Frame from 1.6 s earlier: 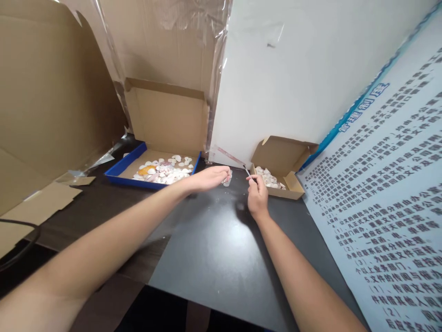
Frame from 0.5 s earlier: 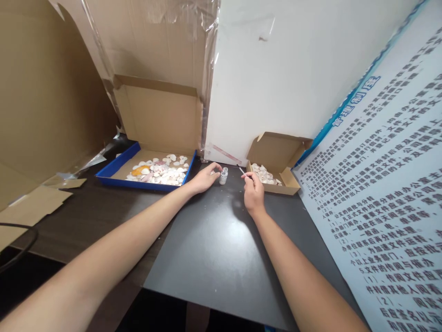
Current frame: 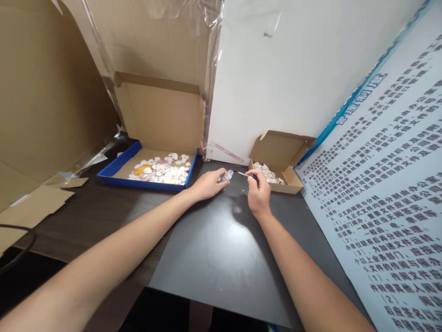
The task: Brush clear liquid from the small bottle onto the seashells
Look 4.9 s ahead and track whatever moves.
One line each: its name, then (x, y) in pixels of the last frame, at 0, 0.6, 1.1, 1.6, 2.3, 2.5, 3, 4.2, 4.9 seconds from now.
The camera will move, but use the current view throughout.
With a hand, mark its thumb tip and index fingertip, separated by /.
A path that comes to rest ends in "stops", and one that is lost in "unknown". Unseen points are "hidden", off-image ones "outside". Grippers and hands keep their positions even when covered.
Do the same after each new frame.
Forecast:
small clear glass bottle: (227, 176) (225, 187) (226, 190) (227, 193) (228, 186) (229, 187) (229, 190) (227, 188) (226, 186)
small brush with black cap handle: (247, 174) (241, 182) (241, 184) (240, 193) (241, 182) (239, 185) (240, 186) (243, 185) (240, 184)
left hand: (229, 182)/(227, 179) (226, 194)/(223, 190) (227, 197)/(223, 193) (226, 198)/(227, 192) (230, 194)/(225, 191) (230, 194)/(224, 191) (230, 197)/(225, 193) (225, 193)/(221, 189) (226, 192)/(221, 190)
right hand: (251, 178)/(246, 177) (247, 184)/(242, 186) (244, 185)/(241, 187) (244, 186)/(242, 193) (244, 182)/(239, 184) (240, 185)/(237, 186) (243, 183)/(241, 189) (238, 180)/(240, 189) (246, 174)/(245, 183)

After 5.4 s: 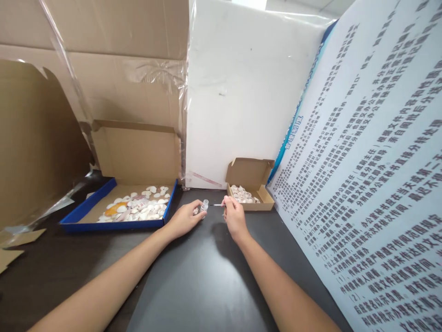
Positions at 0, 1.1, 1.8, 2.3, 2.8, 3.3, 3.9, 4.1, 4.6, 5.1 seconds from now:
small brush with black cap handle: (220, 205) (219, 208) (213, 215) (212, 215) (211, 215) (209, 220) (204, 226) stops
left hand: (206, 212)/(204, 213) (199, 218)/(199, 212) (200, 217)/(199, 209) (200, 216)/(199, 210) (199, 218)/(199, 211) stops
right hand: (225, 195)/(224, 207) (220, 206)/(222, 211) (211, 216)/(214, 222) (210, 217)/(213, 223) (212, 217)/(209, 224) (207, 221)/(207, 226) (203, 227)/(208, 234) (205, 226)/(211, 234) (205, 225)/(210, 233) (208, 224)/(213, 232)

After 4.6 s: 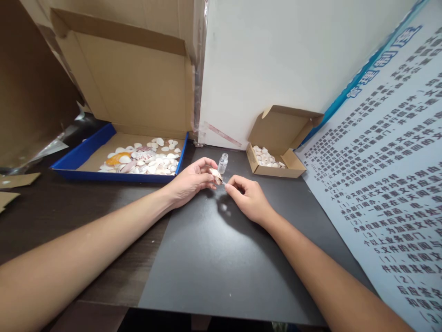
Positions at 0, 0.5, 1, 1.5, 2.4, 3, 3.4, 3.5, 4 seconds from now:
left hand: (219, 179)/(216, 168) (217, 179)/(216, 170) (214, 177)/(214, 169) (217, 174)/(217, 166) (214, 175)/(214, 168) (220, 177)/(219, 175) (218, 178)/(217, 177) (218, 179)/(217, 178) (216, 182)/(216, 180)
right hand: (227, 186)/(232, 196) (229, 186)/(235, 194) (230, 185)/(235, 194) (229, 185)/(232, 194) (229, 183)/(231, 192) (229, 181)/(231, 190) (231, 181)/(232, 185) (231, 181)/(233, 185) (231, 181)/(235, 190)

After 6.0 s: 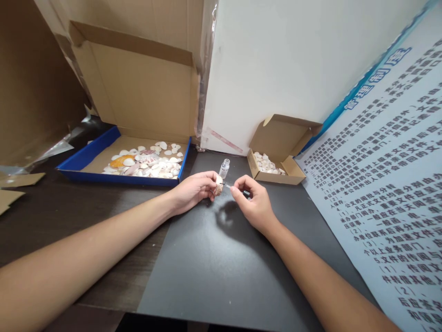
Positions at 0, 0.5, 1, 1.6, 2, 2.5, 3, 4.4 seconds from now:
left hand: (218, 187)/(218, 186) (218, 188)/(218, 186) (224, 179)/(223, 184) (223, 178)/(223, 182) (224, 179)/(219, 183) (223, 176)/(217, 179) (224, 177)/(218, 181) (221, 184)/(221, 186)

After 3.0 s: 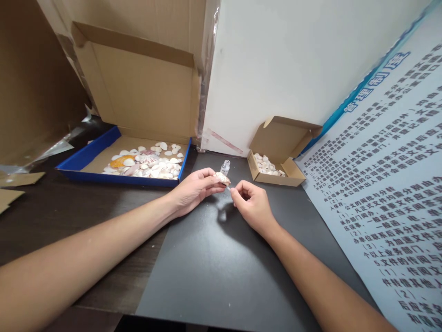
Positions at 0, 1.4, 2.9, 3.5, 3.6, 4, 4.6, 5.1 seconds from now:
white seashell with brown speckles: (223, 179) (220, 185) (217, 187) stops
left hand: (224, 178)/(218, 182) (221, 185)/(221, 187) (215, 190)/(216, 190) stops
right hand: (231, 191)/(237, 201) (235, 187)/(239, 194) (232, 189)/(235, 194) stops

